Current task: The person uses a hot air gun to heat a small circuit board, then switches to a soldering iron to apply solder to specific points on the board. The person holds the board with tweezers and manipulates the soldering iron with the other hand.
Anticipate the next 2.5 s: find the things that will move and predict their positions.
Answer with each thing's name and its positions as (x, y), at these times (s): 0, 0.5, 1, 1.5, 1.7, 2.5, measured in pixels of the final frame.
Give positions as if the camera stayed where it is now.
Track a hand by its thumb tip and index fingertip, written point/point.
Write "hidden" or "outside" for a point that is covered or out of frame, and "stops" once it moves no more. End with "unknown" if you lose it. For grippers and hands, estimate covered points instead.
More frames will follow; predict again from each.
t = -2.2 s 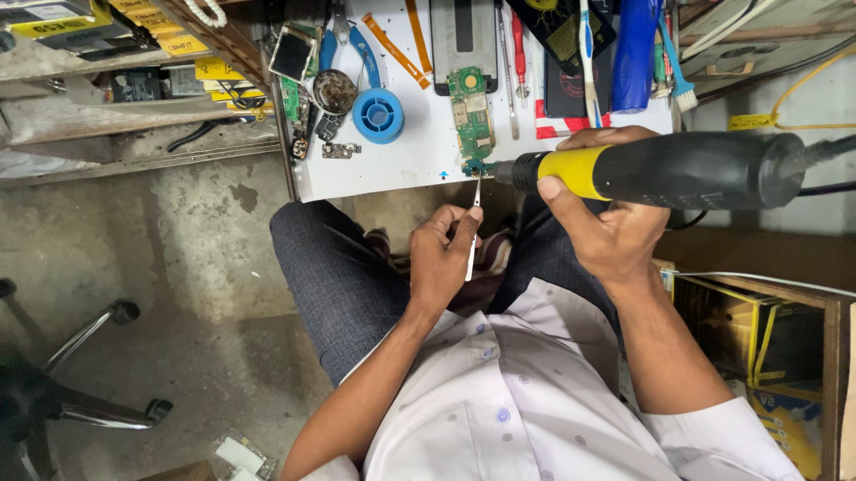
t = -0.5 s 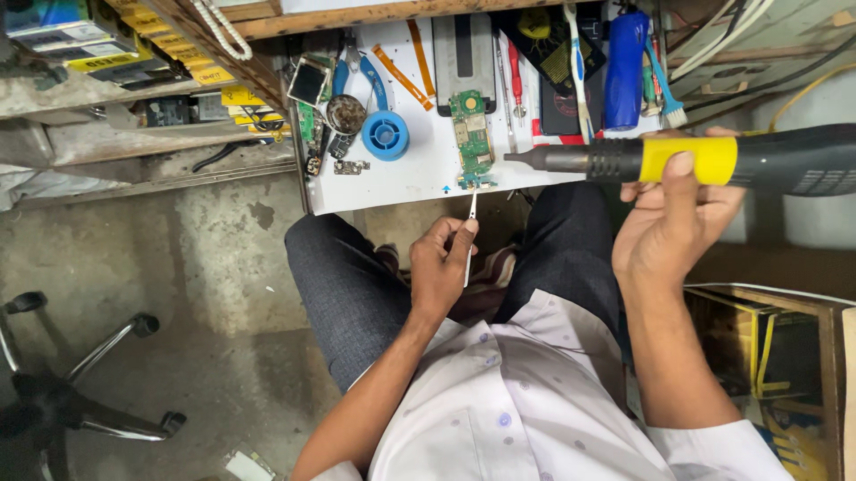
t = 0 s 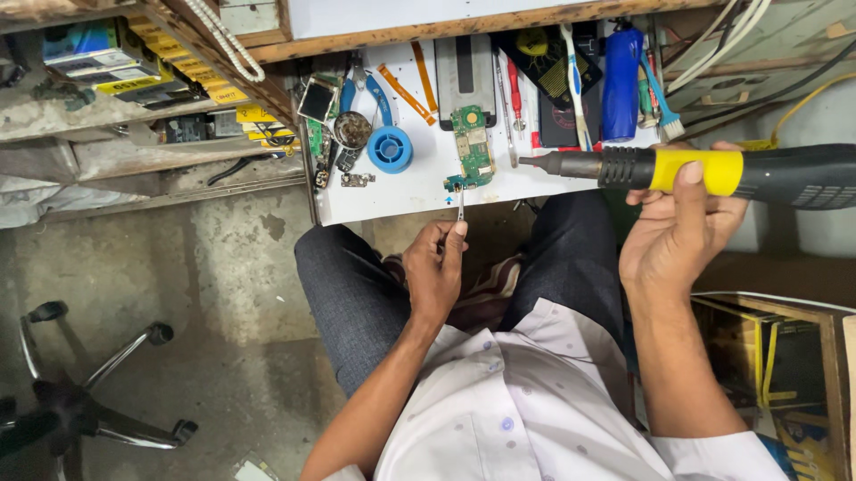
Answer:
black and yellow hot air gun: (722, 174) (765, 217) (811, 233) (846, 245) (853, 242) outside
metal tweezers: (460, 222) (487, 251) (518, 277) (535, 283) stops
small teal circuit board: (456, 183) (483, 213) (515, 223) (531, 230) (534, 230) (535, 219)
left hand: (464, 226)/(463, 235) (491, 255)/(488, 264) (520, 265)/(518, 276) (539, 271)/(534, 282) (543, 272)/(538, 281) (539, 263)/(537, 276)
right hand: (699, 171)/(719, 155) (741, 213)/(759, 194) (784, 227)/(799, 208) (821, 242)/(834, 222) (830, 237)/(839, 217) (847, 213)/(851, 192)

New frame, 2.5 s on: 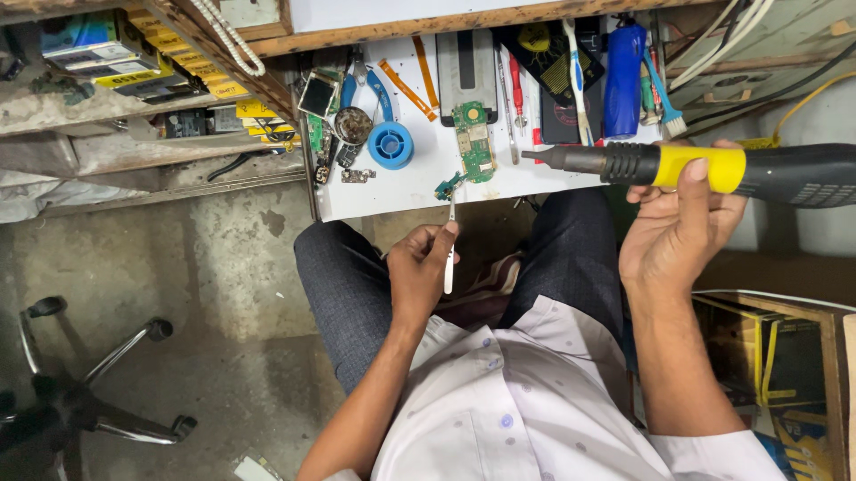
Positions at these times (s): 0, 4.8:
black and yellow hot air gun: (725, 171) outside
metal tweezers: (451, 243) (482, 281)
small teal circuit board: (449, 186) (485, 210)
left hand: (451, 228)/(454, 242) (486, 280)/(489, 279)
right hand: (703, 167)/(718, 149) outside

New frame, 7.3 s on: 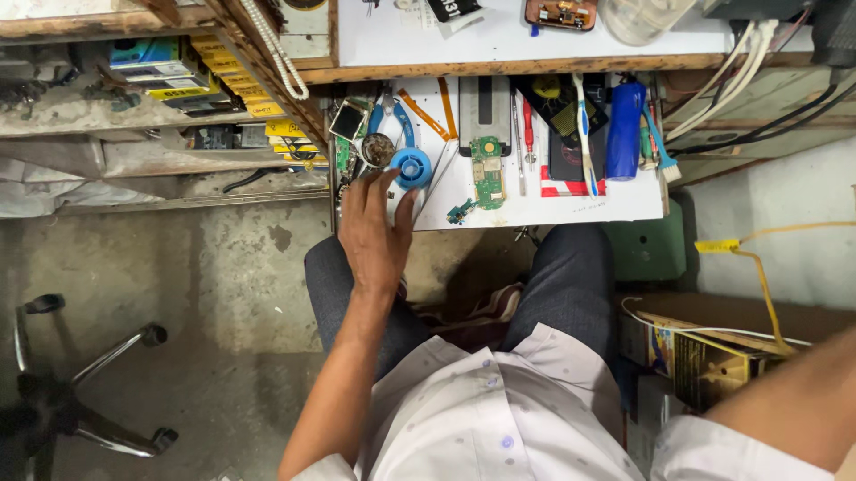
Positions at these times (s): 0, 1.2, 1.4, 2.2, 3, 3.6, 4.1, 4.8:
metal tweezers: (433, 184) (433, 184) (445, 181) (459, 108) stops
yellow soldering iron: hidden (689, 281) (696, 284) (673, 259) (602, 239) (574, 211) (548, 207) (546, 206)
blue solder wire spool: (411, 168) (411, 168) (411, 168) (411, 168) (420, 175) (426, 185) stops
left hand: (414, 194)/(394, 170) (425, 209)/(416, 208) (433, 214)/(424, 219) (433, 162)/(409, 138) (426, 198)/(413, 151) (430, 208)/(415, 163) stops
right hand: (823, 330)/(829, 316) (688, 293)/(699, 272) (698, 295)/(705, 276) (664, 269)/(678, 258) (587, 242)/(603, 226) (556, 214)/(574, 204) (530, 209)/(545, 196) (529, 209)/(542, 196)

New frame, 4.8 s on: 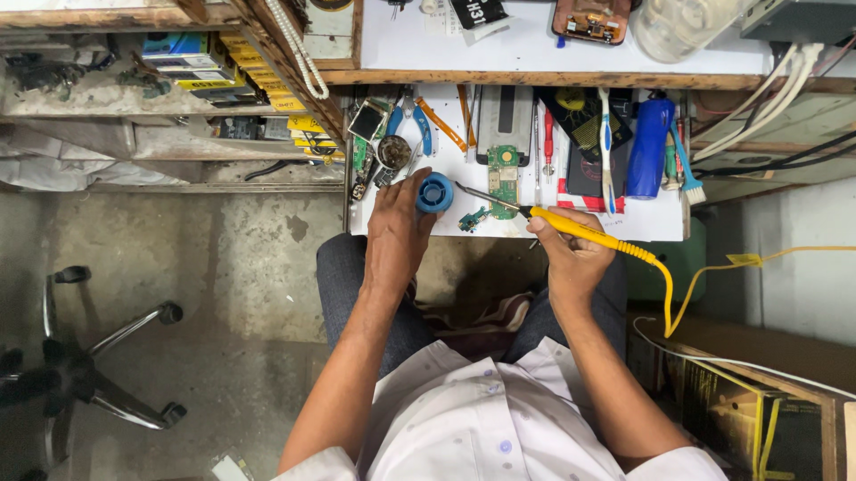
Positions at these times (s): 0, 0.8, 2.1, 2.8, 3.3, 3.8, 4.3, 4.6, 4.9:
metal tweezers: (472, 116) (472, 116) (472, 116) (472, 116) (465, 109) (410, 186) (442, 344) (412, 268) (429, 245)
yellow soldering iron: (555, 220) (556, 218) (630, 229) (749, 262) (757, 279) (753, 272) (733, 263) (717, 265) (703, 272)
left hand: (437, 215)/(425, 168) (437, 212)/(425, 166) (433, 213)/(406, 185) (495, 186)/(494, 190) (459, 121)/(450, 126) (408, 198)/(401, 195) (450, 346)/(451, 342) (444, 276)/(435, 264) (459, 243)/(450, 236)
right hand: (537, 222)/(551, 210) (537, 218)/(552, 207) (621, 226)/(640, 220) (742, 259)/(767, 259) (754, 274)/(772, 277) (747, 271)/(773, 273) (723, 261)/(746, 263) (711, 264)/(735, 265) (696, 266)/(720, 266)

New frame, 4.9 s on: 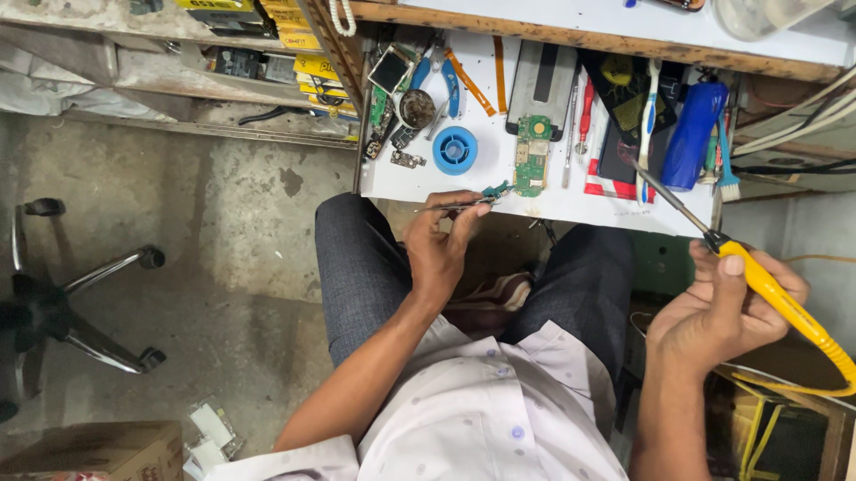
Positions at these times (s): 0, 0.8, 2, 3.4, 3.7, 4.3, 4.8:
yellow soldering iron: (742, 262) (649, 266) (591, 275) (564, 277) (588, 279) (581, 276) (583, 274)
left hand: (484, 207)/(475, 198) (470, 200)/(461, 193) (475, 199)/(466, 203) (477, 197)/(469, 197) (477, 200)/(463, 213) (479, 201)/(469, 201) (477, 199)/(459, 223)
right hand: (737, 255)/(761, 257) (637, 263)/(669, 260) (574, 267)/(593, 264) (542, 267)/(558, 261) (567, 267)/(589, 262) stops

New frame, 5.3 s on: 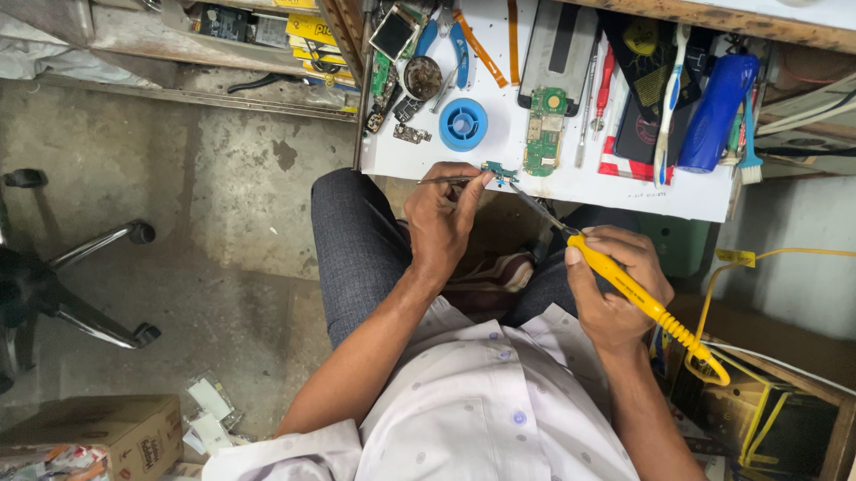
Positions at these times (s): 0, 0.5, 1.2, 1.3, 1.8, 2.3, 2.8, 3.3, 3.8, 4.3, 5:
left hand: (485, 178)/(461, 206) (485, 178)/(469, 197) (485, 176)/(466, 200) (485, 176)/(468, 197) (486, 183)/(475, 183) stops

